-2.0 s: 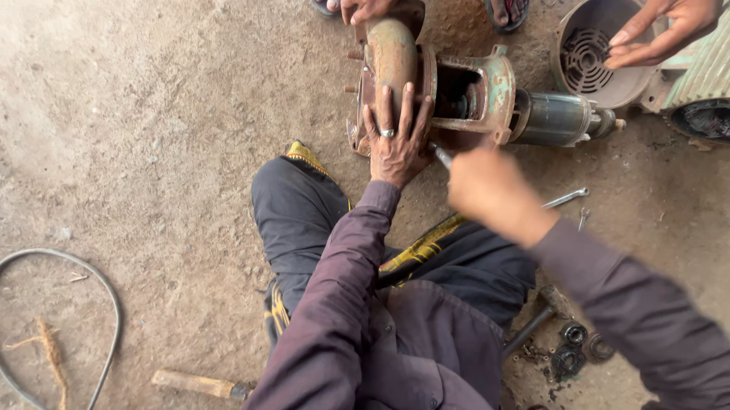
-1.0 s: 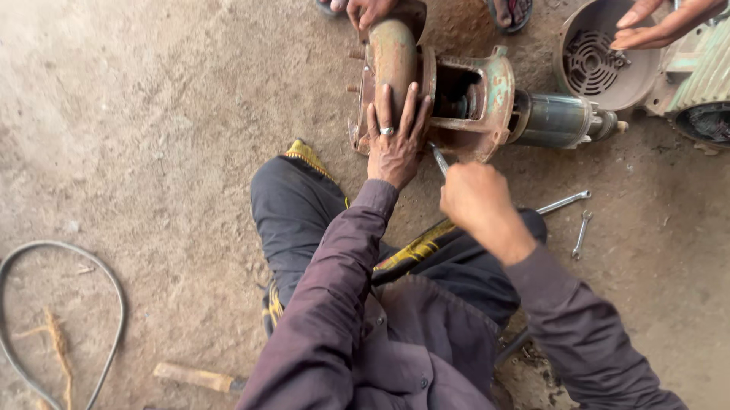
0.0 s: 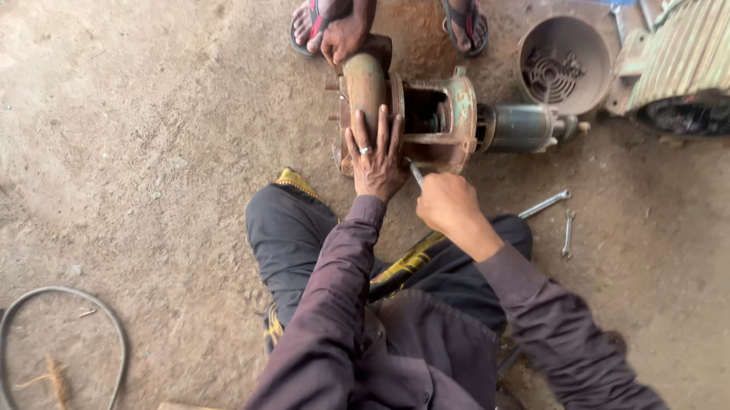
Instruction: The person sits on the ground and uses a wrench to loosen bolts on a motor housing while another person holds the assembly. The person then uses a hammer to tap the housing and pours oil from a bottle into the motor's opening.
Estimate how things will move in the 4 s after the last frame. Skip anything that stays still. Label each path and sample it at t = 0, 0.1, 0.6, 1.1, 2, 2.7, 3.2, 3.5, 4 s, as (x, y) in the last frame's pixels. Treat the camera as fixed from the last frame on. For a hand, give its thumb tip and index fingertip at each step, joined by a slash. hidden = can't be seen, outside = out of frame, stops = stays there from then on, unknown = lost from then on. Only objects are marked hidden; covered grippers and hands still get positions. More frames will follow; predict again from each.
silver ring wrench: (421, 182) (425, 186) (417, 167) (421, 176) (422, 186) (416, 182) (416, 187) (411, 190) (402, 196)
metal-handled hammer: (510, 358) (510, 358) (510, 358) (510, 358) (510, 358) (510, 358) (510, 358) (510, 358) (563, 329)
rusty pump housing with motor rotor: (424, 116) (425, 117) (428, 114) (428, 114) (424, 115) (426, 118) (427, 98) (433, 117) (433, 117)
left hand: (404, 157)/(398, 114) (407, 160)/(398, 114) (409, 158)/(399, 114) (408, 160)/(401, 116) (405, 161)/(398, 117) (403, 154)/(415, 122) (405, 140)/(410, 118) (426, 194)/(445, 168) (431, 198)/(427, 175)
right hand: (422, 201)/(431, 200) (421, 195)/(434, 199) (429, 196)/(436, 205) (426, 202)/(434, 200) (428, 202)/(431, 203) (409, 211)/(410, 219) (412, 202)/(416, 201) (382, 193)/(384, 202) (534, 315)/(548, 333)

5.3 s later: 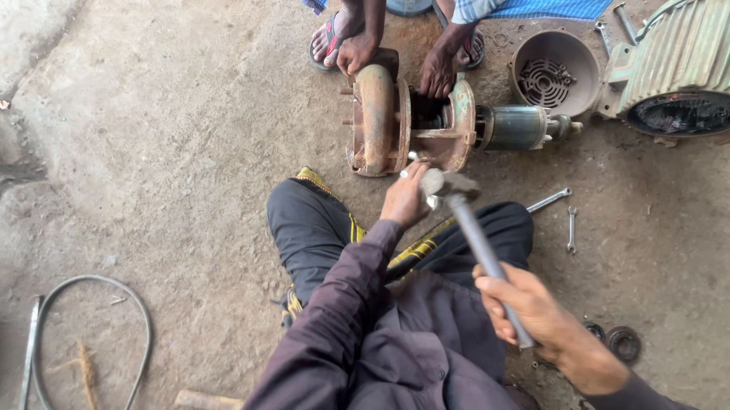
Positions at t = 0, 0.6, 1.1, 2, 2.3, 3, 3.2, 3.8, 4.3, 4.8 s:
silver ring wrench: (422, 180) (414, 199) (417, 220) (446, 201) (450, 187) (452, 158) (454, 156) (452, 147) (445, 188) (445, 188)
metal-handled hammer: (473, 233) (456, 266) (562, 217) (537, 272) (532, 282) stops
rusty pump housing with motor rotor: (431, 121) (431, 121) (431, 121) (431, 121) (431, 121) (424, 98) (421, 93) (422, 96) (418, 98) (465, 85)
left hand: (435, 197)/(429, 163) (422, 209)/(424, 189) (429, 228)/(439, 212) (462, 216)/(465, 206) (459, 196)/(471, 167) (413, 151)/(389, 109) (421, 147)/(393, 108) (425, 147)/(394, 108) (423, 150)/(394, 110) (393, 157)/(385, 116)
right hand: (493, 280)/(484, 275) (466, 310)/(463, 311) (563, 269)/(547, 259) (538, 240)/(531, 237) (455, 212)/(455, 220) (461, 172)/(462, 165) (468, 172)/(470, 166) (466, 167)/(475, 164) (440, 123)/(451, 122) (526, 283)/(523, 280)

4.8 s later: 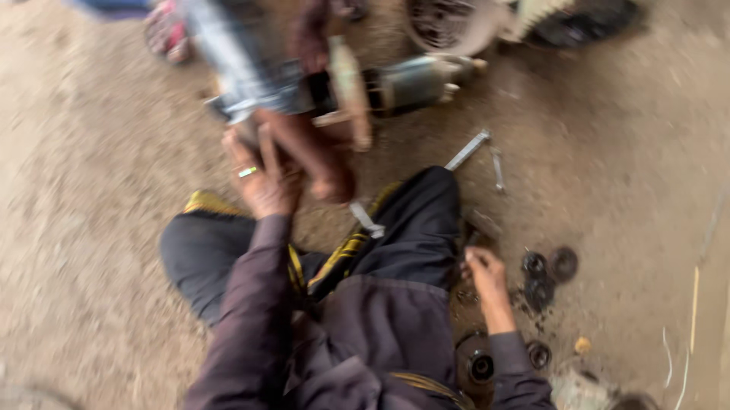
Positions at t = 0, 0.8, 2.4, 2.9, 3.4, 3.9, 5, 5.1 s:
rusty pump housing with motor rotor: (322, 97) outside outside outside outside (443, 174) (311, 121) (316, 120)
right hand: (466, 251)/(463, 247) (471, 249)/(497, 246) (467, 279)/(486, 266) (454, 286)/(480, 276) (440, 299)/(416, 294) (434, 229)/(420, 222) (354, 171)/(351, 160) (368, 200)/(363, 192)

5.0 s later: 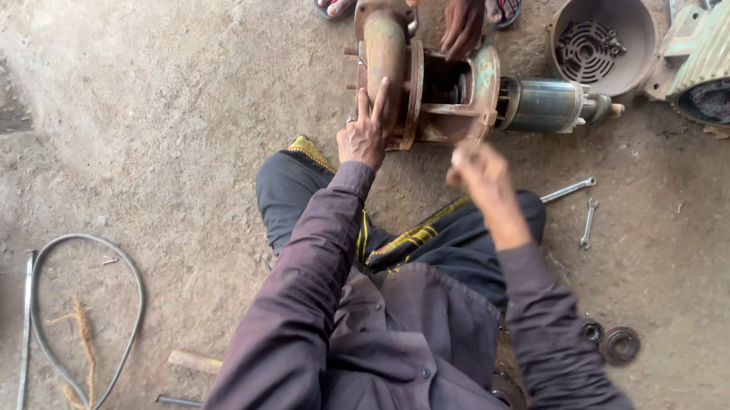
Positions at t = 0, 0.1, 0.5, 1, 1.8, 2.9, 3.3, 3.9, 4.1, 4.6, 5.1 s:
metal-handled hammer: (534, 287) (534, 287) (534, 287) (534, 287) (553, 284) (517, 179) (470, 217) (427, 237) (429, 178) (460, 190) (432, 179)
rusty pump housing with motor rotor: (445, 89) (446, 92) (455, 100) (450, 93) (450, 93) (447, 88) (449, 89) (450, 78) (449, 77) (446, 83) (444, 86)
left hand: (370, 132)/(380, 81) (371, 127)/(381, 80) (379, 135)/(380, 80) (387, 179)/(380, 132) (367, 162)/(346, 125) (374, 131)/(379, 64) (362, 120)/(365, 62) (371, 138)/(362, 58) (369, 127)/(363, 56) (361, 124)/(360, 62) (353, 115)/(359, 64)
right hand: (455, 157)/(452, 148) (450, 193)/(446, 185) (487, 244)/(484, 235) (502, 295)/(517, 302) (536, 293)/(539, 298) (474, 232)/(481, 227) (444, 196)/(454, 197) (427, 205)/(439, 212) (431, 191)/(433, 188) (448, 211)/(435, 229) (439, 184)/(422, 203)

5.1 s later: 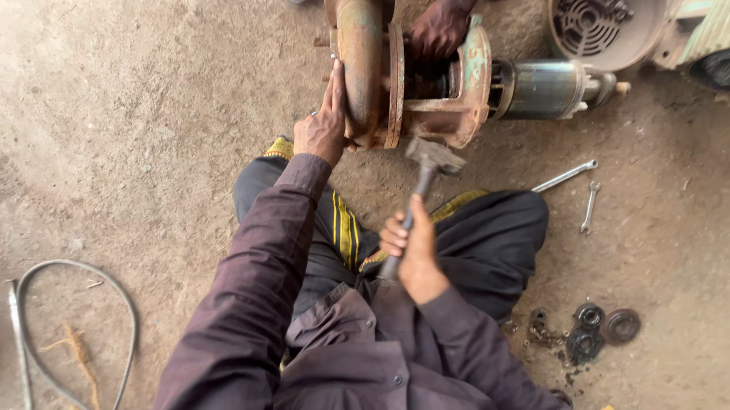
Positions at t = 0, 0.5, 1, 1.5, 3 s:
metal-handled hammer: (420, 191) (432, 210) (457, 210) (444, 215) (420, 207)
left hand: (330, 121)/(330, 67) (339, 133)/(329, 66) (331, 124)/(328, 67) (331, 135)/(326, 70) (334, 116)/(334, 65)
right hand: (428, 196)/(410, 216) (437, 211)/(417, 231) (451, 216)/(439, 236) (442, 206)/(427, 222) (439, 209)/(459, 198)

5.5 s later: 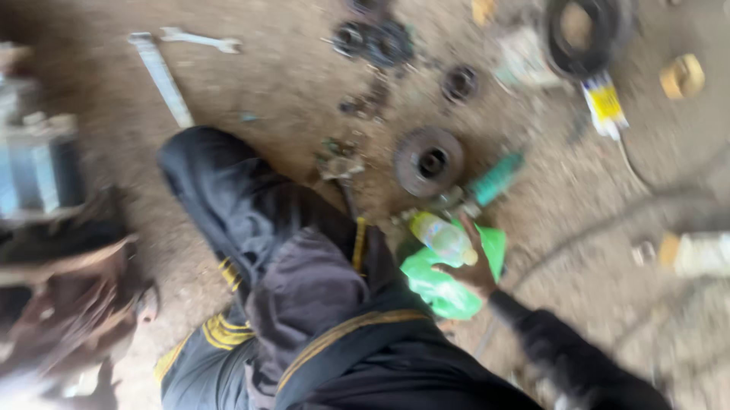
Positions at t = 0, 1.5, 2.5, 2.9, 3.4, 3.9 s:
plastic oil bottle with yellow cap: (444, 238) (39, 314) outside (25, 251) (67, 239) (36, 232)
right hand: (436, 268)/(460, 222) (85, 321)/(2, 308) (36, 282)/outside (54, 290)/(3, 228) (89, 277)/(45, 218) (64, 272)/(17, 212)

